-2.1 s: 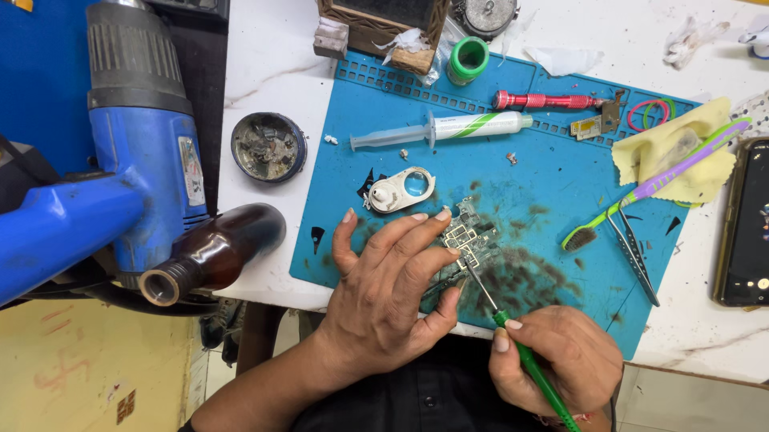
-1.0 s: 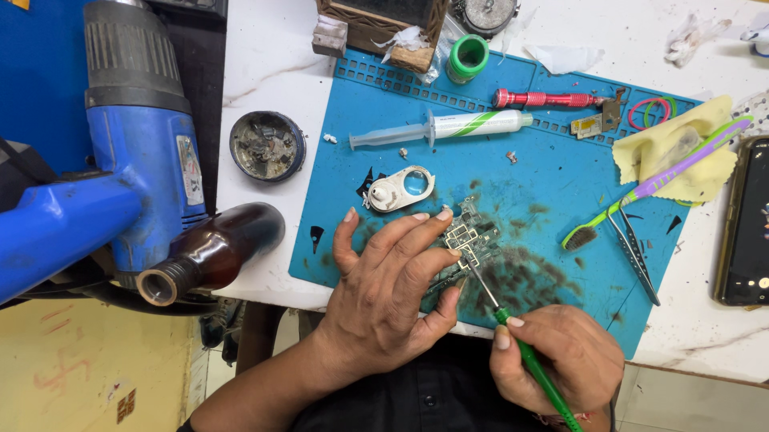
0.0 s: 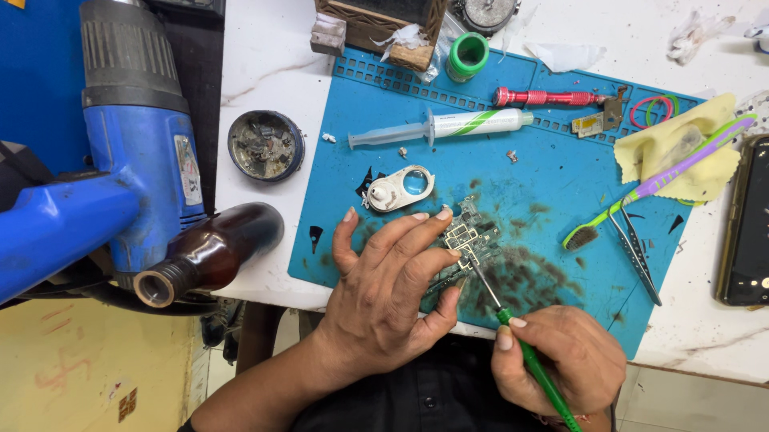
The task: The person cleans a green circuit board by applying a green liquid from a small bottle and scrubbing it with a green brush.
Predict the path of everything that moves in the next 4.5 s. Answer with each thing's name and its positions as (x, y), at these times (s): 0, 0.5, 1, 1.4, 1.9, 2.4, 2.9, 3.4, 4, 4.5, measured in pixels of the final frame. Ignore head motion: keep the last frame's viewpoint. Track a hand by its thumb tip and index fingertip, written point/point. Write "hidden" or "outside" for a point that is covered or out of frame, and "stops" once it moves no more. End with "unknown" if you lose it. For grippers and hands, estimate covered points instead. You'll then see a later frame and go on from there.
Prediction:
green-handled soldering iron: (526, 350) (535, 350) (569, 352) (571, 353) (539, 352) (528, 348) stops
left hand: (459, 291)/(449, 252) (458, 291)/(450, 249) (434, 298)/(473, 248) (477, 296)/(448, 245) (464, 310)/(440, 277) stops
right hand: (507, 317)/(519, 320) (520, 322)/(536, 322) (550, 326)/(584, 327) (545, 327)/(577, 328) (519, 322)/(534, 318) (508, 317)/(518, 317) stops

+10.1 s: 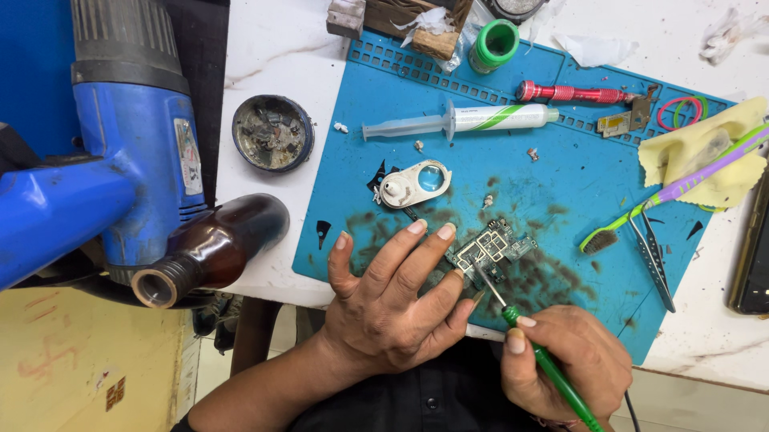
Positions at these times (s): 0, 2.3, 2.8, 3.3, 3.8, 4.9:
green circuit board: (482, 252) (491, 244) (499, 247) (493, 264) (490, 286) (497, 289)
green and purple toothbrush: (678, 187) (678, 187) (678, 187) (659, 167) outside (574, 307)
left hand: (472, 306)/(454, 277) (476, 293)/(461, 267) (481, 299)/(471, 270) (483, 310)/(466, 291) (484, 322)/(468, 307) (474, 330)/(473, 311)
right hand: (517, 317)/(531, 317) outside (627, 249)/(613, 209) (583, 222)/(587, 175) outside (559, 338)/(532, 313)

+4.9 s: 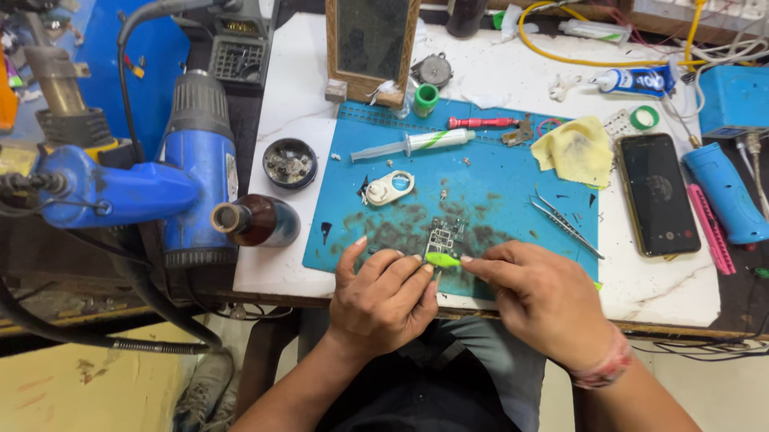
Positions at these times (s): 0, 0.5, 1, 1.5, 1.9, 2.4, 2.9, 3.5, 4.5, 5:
green and purple toothbrush: (511, 272) (513, 269) (514, 263) (498, 240) (485, 227) (489, 209) (481, 216) (484, 214) (493, 201) (488, 221)
right hand: (497, 280)/(469, 258) (492, 278)/(467, 263) (490, 268)/(469, 259) (495, 259)/(465, 247) (491, 248)/(459, 240) (494, 240)/(456, 237) (492, 238)/(457, 236) (498, 238)/(460, 234) (498, 233)/(459, 227) (497, 241)/(458, 234)

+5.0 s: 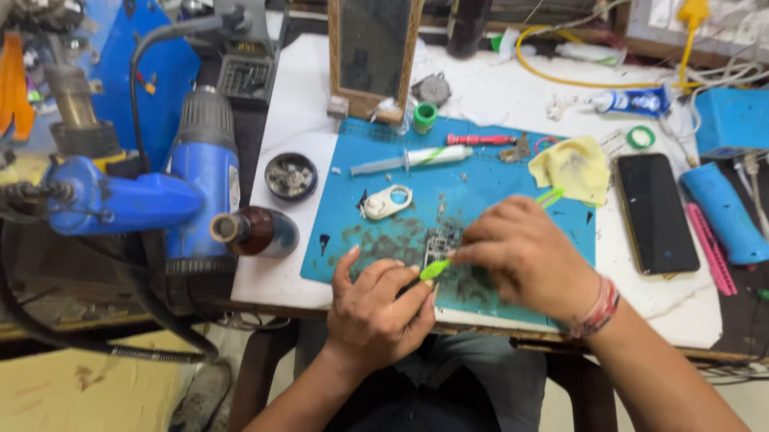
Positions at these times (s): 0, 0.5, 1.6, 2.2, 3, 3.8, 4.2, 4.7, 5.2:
green and purple toothbrush: (491, 234) (488, 226) (504, 261) (500, 254) (501, 257) (516, 252) stops
right hand: (501, 254)/(461, 245) (492, 256)/(453, 245) (495, 271)/(468, 254) (487, 261)/(460, 250) (485, 266)/(461, 255) (491, 258)/(468, 248) stops

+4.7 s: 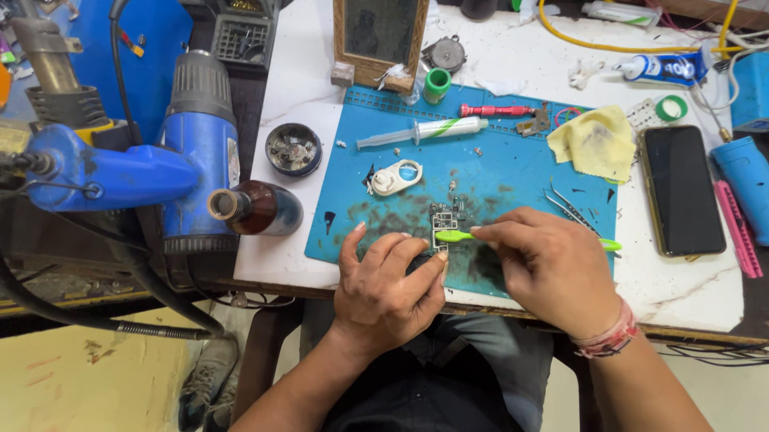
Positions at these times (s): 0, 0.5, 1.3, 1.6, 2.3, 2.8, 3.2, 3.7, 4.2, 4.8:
green and purple toothbrush: (526, 240) (531, 240) (532, 251) (550, 251) (517, 244) (550, 242) (546, 240) (525, 241) stops
left hand: (440, 274)/(441, 257) (441, 274)/(441, 258) (440, 262)/(452, 187) (435, 267)/(452, 201) stops
right hand: (500, 248)/(477, 236) (504, 246)/(482, 237) (509, 261)/(488, 243) (524, 259)/(503, 242) (504, 260)/(482, 244) (520, 253)/(496, 239) (516, 252)/(493, 239) (511, 257)/(486, 239) (513, 250)/(488, 235) (513, 249)/(490, 234)

